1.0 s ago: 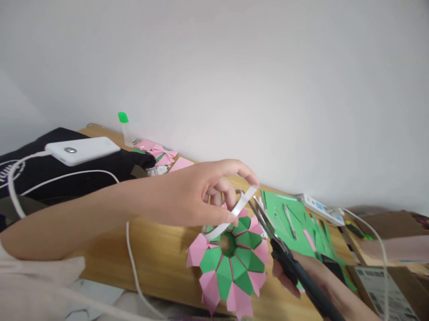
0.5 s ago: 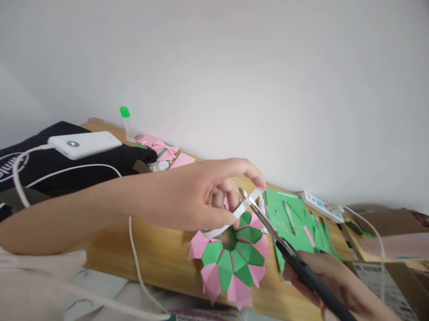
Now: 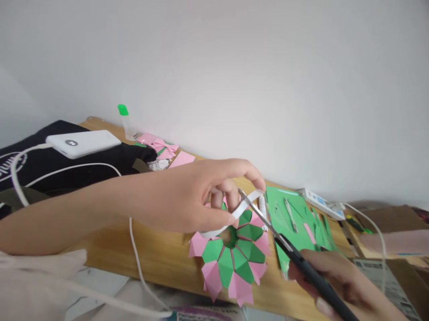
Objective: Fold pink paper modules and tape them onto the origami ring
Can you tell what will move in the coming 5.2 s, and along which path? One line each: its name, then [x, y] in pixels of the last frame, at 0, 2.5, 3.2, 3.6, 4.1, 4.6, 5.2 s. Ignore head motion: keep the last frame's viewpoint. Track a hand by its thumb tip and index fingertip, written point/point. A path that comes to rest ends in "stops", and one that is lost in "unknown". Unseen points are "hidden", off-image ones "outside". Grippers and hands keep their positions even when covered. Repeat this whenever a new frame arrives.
pink and green origami ring: [229, 243] [229, 243] [229, 243] [229, 243] [234, 238] [235, 232] [231, 236]
thin roll of tape: [216, 229] [158, 191] stops
small piece of white tape: [253, 195] [175, 203] [217, 243] [219, 247] [222, 252] [219, 235] [222, 232]
left hand: [235, 215]/[262, 193] [174, 205]/[173, 202] [214, 253]/[228, 226] [204, 256]/[209, 229] [208, 233]/[204, 230] [213, 226]/[201, 237] [206, 238]/[201, 246]

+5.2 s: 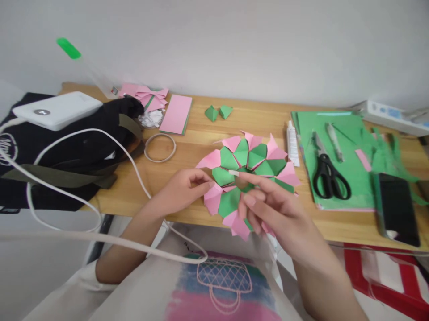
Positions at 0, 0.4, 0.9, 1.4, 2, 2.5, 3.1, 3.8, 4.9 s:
pink and green origami ring: [247, 177] [254, 185] [256, 186] stops
small piece of white tape: [233, 173] [239, 209] [233, 211] [237, 210] stops
left hand: [217, 183]/[214, 191] [226, 207]/[226, 209] [231, 212]/[240, 212] [232, 213]/[239, 214] [231, 210]/[237, 211] [231, 211]/[236, 215] [231, 210]/[235, 214] [231, 209]/[237, 214] [235, 210]/[237, 209]
right hand: [247, 197]/[235, 178] [267, 259]/[242, 217] [259, 245]/[238, 210] [260, 241]/[241, 211] [260, 243]/[240, 210] [256, 240]/[239, 211] [254, 239]/[239, 210] [251, 238]/[239, 212] [252, 243]/[241, 211]

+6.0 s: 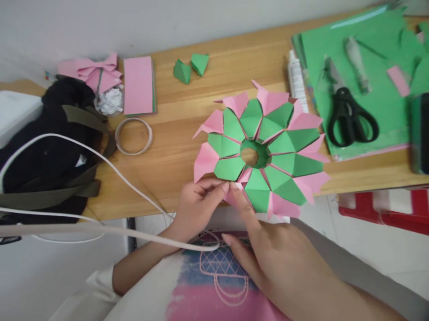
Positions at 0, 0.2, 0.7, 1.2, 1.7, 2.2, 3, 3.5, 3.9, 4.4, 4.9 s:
pink and green origami ring: [257, 153] [258, 154] [259, 154] [258, 155] [258, 154] [256, 154] [245, 154] [242, 156] [244, 157] [250, 156] [251, 158]
small piece of white tape: [237, 185] [239, 186] [237, 187] [240, 187] [238, 185] [233, 184] [223, 182] stops
left hand: [230, 185]/[236, 185] [231, 184]/[236, 185] [232, 182]/[236, 183] [237, 186]/[244, 190] [236, 184]/[241, 191] [239, 190]/[240, 191] [221, 185]/[225, 191] [223, 182]/[214, 203] [223, 184]/[215, 202] [221, 180]/[221, 199] [223, 181]/[220, 199]
right hand: [234, 234]/[235, 189] [236, 232]/[235, 190] [239, 232]/[239, 192] [239, 231]/[239, 193] [243, 232]/[243, 184] [256, 231]/[242, 205] [233, 180]/[232, 186] [232, 179]/[232, 189] [231, 179]/[231, 188] [230, 180]/[233, 185] [237, 181]/[250, 187]

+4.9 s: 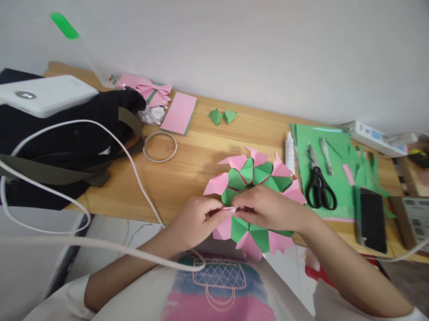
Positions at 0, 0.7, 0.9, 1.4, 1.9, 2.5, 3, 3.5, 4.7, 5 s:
pink and green origami ring: [255, 196] [259, 202] [258, 201] [243, 198] [244, 197] [246, 195] stops
small piece of white tape: [230, 209] [232, 211] [232, 208] [244, 224] [246, 224] [250, 230] [250, 230] [251, 229] [247, 229] [247, 230]
left hand: [231, 208]/[222, 222] [222, 199]/[224, 196] [227, 197]/[223, 197] [234, 238]/[225, 230] [226, 229]/[232, 218] [233, 225]/[235, 224] [234, 223]/[237, 224] [234, 225]/[238, 226] stops
right hand: [239, 211]/[249, 219] [247, 246]/[250, 229] [227, 252]/[241, 222] [273, 231]/[261, 219] [245, 231]/[250, 221] [254, 234]/[253, 234] [253, 236]/[253, 235] [254, 236]/[253, 236] [250, 241]/[251, 241] [251, 240]/[251, 242]

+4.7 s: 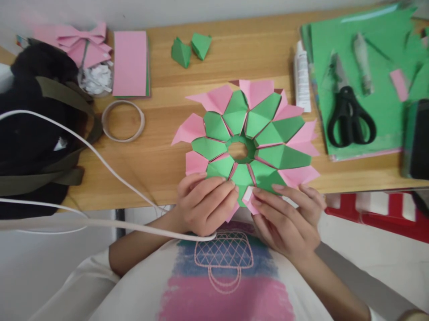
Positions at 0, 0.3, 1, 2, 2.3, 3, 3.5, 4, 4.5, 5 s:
pink and green origami ring: [242, 149] [242, 149] [242, 149] [243, 148] [242, 148] [242, 128] [239, 129] [239, 128] [246, 122] [246, 121]
left hand: [234, 193]/[237, 195] [234, 192]/[237, 195] [235, 190]/[236, 195] [228, 187]/[233, 189] [228, 187]/[233, 189] [242, 197]/[244, 163] [148, 180]/[156, 164] [137, 115]/[143, 117] [147, 84]/[119, 84] [144, 80]/[127, 87]
right hand: [254, 205]/[254, 206] [255, 205]/[255, 207] [254, 204]/[256, 208] [257, 205]/[264, 207] [256, 202]/[264, 205] [274, 163]/[267, 159] [270, 165]/[265, 158] [267, 162]/[260, 159] [269, 160]/[264, 158] [268, 159]/[264, 158]

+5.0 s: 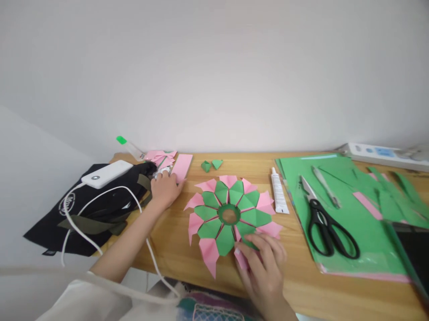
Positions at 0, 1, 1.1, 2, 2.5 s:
small piece of white tape: hidden [236, 247] [236, 247] [251, 242] [250, 227]
left hand: [183, 179]/[174, 179] [190, 179]/[188, 166] [201, 194]/[206, 182] [197, 216]/[209, 216] [192, 231]/[203, 228]
right hand: [241, 249]/[238, 246] [246, 280]/[252, 274] [245, 287]/[246, 293] [238, 272]/[237, 268] [262, 241]/[251, 242]

